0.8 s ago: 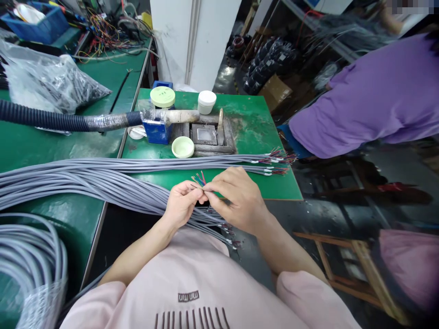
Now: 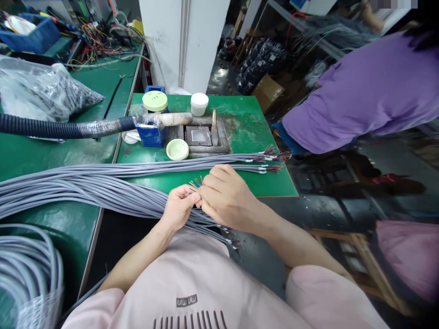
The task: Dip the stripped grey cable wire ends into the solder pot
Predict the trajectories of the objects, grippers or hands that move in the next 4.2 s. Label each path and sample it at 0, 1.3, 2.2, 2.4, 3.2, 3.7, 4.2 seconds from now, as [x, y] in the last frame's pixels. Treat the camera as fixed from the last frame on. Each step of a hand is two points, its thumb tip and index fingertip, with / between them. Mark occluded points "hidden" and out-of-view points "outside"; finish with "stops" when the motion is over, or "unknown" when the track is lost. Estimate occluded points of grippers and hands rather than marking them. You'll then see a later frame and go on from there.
grey cable with stripped coloured wire ends: [198, 187] [197, 187] [197, 187] [196, 188] [202, 185] [204, 180] [195, 153]
left hand: [203, 195]/[197, 198] [203, 194]/[195, 198] [201, 194]/[196, 202] [203, 195]/[196, 200] [201, 189]/[197, 191] [201, 189]/[200, 190] [186, 179]/[184, 172]
right hand: [200, 192]/[204, 198] [199, 193]/[203, 200] [203, 193]/[205, 199] [201, 192]/[206, 198] [203, 192]/[194, 185] [200, 183]/[199, 187] [191, 156]/[196, 164]

